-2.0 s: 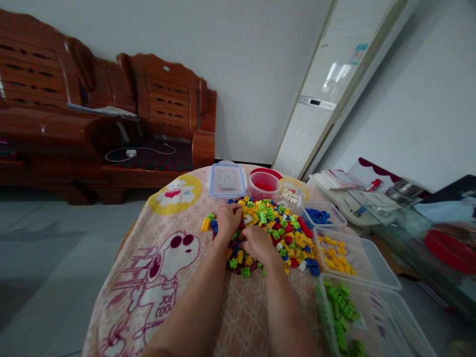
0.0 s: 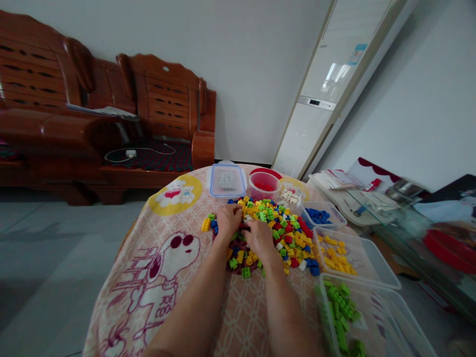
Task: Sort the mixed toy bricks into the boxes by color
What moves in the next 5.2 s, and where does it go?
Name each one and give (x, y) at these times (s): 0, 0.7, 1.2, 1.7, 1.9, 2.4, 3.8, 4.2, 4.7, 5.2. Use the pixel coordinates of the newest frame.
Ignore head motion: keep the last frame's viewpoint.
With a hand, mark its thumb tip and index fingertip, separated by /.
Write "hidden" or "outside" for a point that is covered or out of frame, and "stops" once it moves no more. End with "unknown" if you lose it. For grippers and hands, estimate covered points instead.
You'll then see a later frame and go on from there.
small blue toy brick: (243, 227) (264, 218) hidden hidden hidden hidden hidden hidden hidden hidden
right hand: (244, 232)/(243, 233) (261, 217)/(263, 220) (314, 219)/(318, 221) (273, 217)/(272, 219) (244, 243)/(242, 243) (238, 251)/(234, 248) (296, 220)/(293, 220) (291, 235)/(295, 241) (276, 231)/(273, 232) (279, 229)/(277, 230)

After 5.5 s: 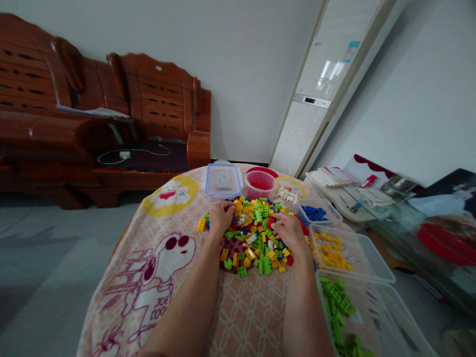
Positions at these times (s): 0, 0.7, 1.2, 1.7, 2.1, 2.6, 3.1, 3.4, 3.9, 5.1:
white toy brick: (251, 239) (251, 239) (251, 239) (251, 239) (247, 238) (264, 216) (279, 230) hidden hidden hidden
right hand: (273, 225)/(269, 218) (272, 232)/(272, 237) (290, 207)/(294, 200) (258, 229)/(255, 228) (253, 237)/(247, 237) (263, 217)/(266, 219) (275, 228)/(278, 231) (294, 209)/(303, 200) (288, 220)/(288, 223) (267, 220)/(267, 220)

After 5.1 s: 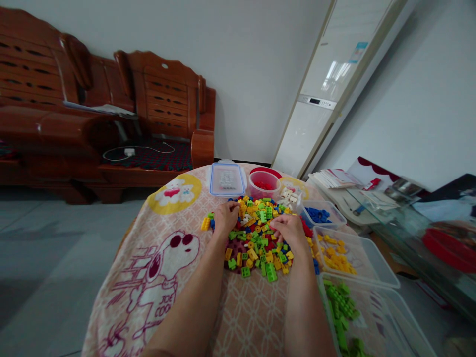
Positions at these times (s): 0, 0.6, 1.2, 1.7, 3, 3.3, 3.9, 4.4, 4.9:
blue toy brick: (315, 270) (315, 270) (315, 270) (315, 270) (315, 270) (300, 276) hidden hidden hidden
right hand: (270, 221)/(271, 221) (289, 207)/(287, 201) (290, 280)/(303, 260) unknown

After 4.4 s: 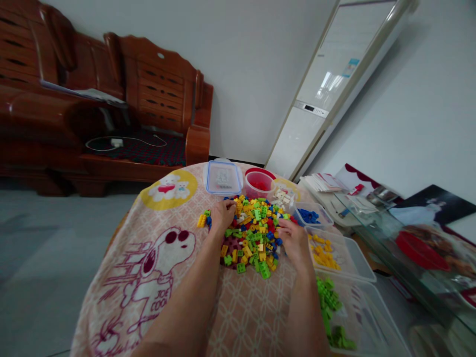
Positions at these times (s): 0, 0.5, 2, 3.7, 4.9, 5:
right hand: (281, 232)/(276, 221) (279, 242)/(279, 243) (302, 224)/(299, 223) (294, 222)/(292, 219) unknown

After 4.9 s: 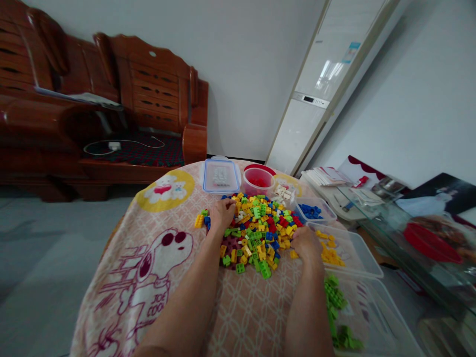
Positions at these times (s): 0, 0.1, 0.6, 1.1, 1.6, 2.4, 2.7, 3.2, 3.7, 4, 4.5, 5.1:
small blue toy brick: hidden hidden hidden hidden (272, 230) (272, 231) (286, 217) hidden hidden hidden hidden hidden
small blue toy brick: hidden hidden hidden hidden hidden hidden hidden (275, 245) (275, 245) (275, 244) (268, 242) (299, 216)

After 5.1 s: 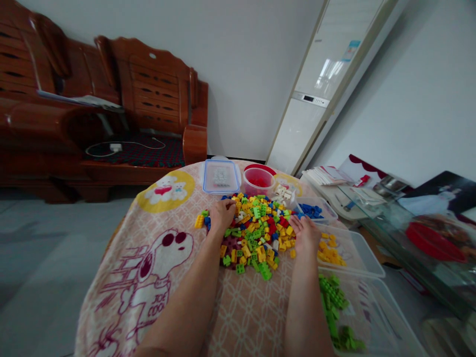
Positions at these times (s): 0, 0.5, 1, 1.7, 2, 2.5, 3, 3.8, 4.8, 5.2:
right hand: (299, 214)/(303, 216) (294, 214)/(293, 213) (275, 240)/(273, 234) (285, 219)/(287, 219) (299, 214)/(305, 214) (284, 221)/(283, 223) (277, 240)/(272, 244) (276, 238)/(274, 234) (285, 219)/(285, 219) (308, 216)/(314, 214)

